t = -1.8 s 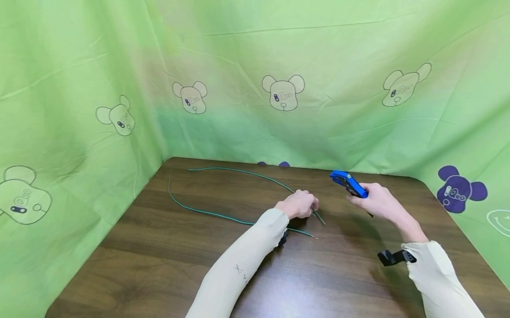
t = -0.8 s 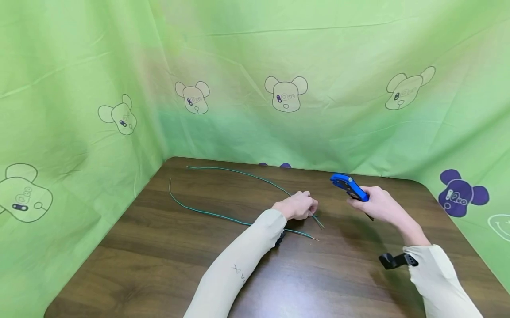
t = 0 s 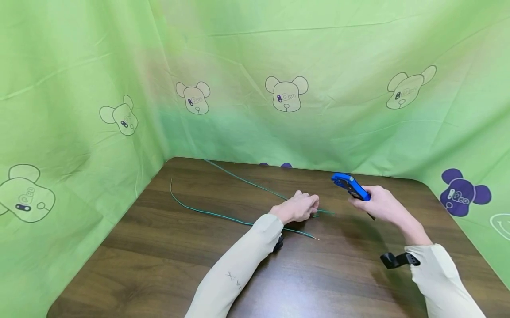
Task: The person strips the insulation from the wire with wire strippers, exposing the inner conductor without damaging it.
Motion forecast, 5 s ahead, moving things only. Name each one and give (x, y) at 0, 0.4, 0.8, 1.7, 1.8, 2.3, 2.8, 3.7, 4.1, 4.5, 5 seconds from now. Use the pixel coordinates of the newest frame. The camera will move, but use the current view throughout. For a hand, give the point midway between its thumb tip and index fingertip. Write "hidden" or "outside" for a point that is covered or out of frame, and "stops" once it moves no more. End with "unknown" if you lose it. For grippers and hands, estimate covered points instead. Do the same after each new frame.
blue and black wire stripper: (357, 191) (357, 190) (358, 190) (364, 183) (364, 184) (372, 179) (372, 176) (371, 175) (370, 177) stops
green insulated wire: (263, 188) (246, 201) (248, 193) (248, 189) (248, 188) (246, 185) (245, 184) (246, 187) (240, 186) (237, 179) (235, 181)
left hand: (328, 210) (330, 207) (331, 206) (327, 200) (327, 199) (324, 192) (322, 189) (322, 178) (322, 175) (322, 176) (323, 180)
right hand: (366, 202) (367, 201) (368, 201) (369, 187) (371, 187) (376, 179) (373, 181) (367, 184) (366, 185) stops

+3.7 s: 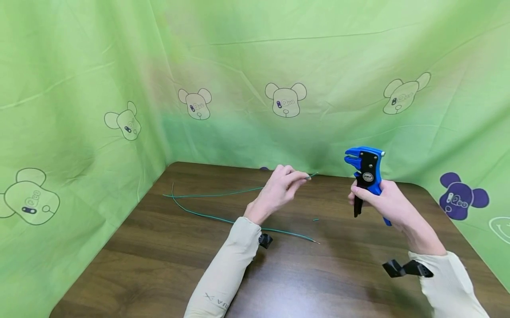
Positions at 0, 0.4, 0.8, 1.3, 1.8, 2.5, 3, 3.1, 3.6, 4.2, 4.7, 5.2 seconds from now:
blue and black wire stripper: (369, 178) (367, 180) (366, 182) (365, 182) (361, 184) (354, 188) (351, 191) (350, 191) (347, 194) (346, 196) stops
green insulated wire: (246, 191) (241, 190) (237, 183) (236, 184) (236, 179) (235, 177) stops
right hand: (365, 187) (364, 188) (364, 191) (362, 191) (360, 193) (351, 199) (348, 203) (347, 203) (344, 206) (343, 208) (342, 210) (340, 212)

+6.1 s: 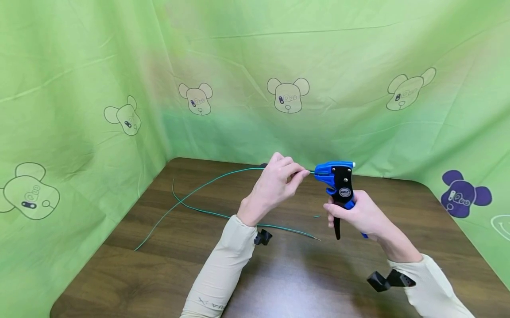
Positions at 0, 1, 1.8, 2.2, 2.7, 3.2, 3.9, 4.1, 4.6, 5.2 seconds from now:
blue and black wire stripper: (346, 193) (342, 193) (345, 190) (344, 190) (347, 189) (348, 189) (351, 188) (352, 188) (357, 185) (356, 184)
green insulated wire: (233, 172) (230, 173) (232, 176) (232, 176) (228, 175) (228, 175) (226, 175) (226, 175) (222, 173) (231, 172)
left hand: (321, 175) (319, 174) (320, 175) (319, 175) (317, 173) (316, 173) (315, 172) (314, 173) (310, 174) (319, 190)
right hand: (341, 208) (337, 210) (341, 206) (340, 205) (341, 204) (342, 202) (346, 201) (347, 201) (352, 197) (356, 198)

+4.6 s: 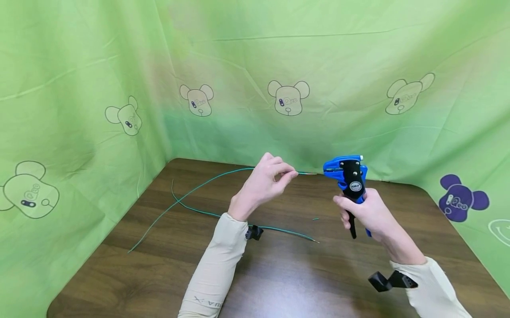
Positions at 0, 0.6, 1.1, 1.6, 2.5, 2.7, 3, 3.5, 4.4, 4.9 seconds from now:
blue and black wire stripper: (355, 188) (355, 187) (351, 188) (348, 190) (342, 196) (342, 197) (343, 203) (345, 206) (347, 219) (348, 220)
green insulated wire: (222, 174) (230, 173) (232, 176) (230, 182) (227, 191) (226, 193) (228, 195) (227, 201) (226, 206) (227, 206)
left hand: (309, 177) (318, 192) (320, 196) (317, 198) (315, 207) (313, 208) (312, 211) (313, 220) (314, 226) (315, 220)
right hand: (351, 199) (355, 200) (351, 201) (350, 203) (354, 207) (356, 207) (355, 208) (360, 210) (362, 220) (362, 217)

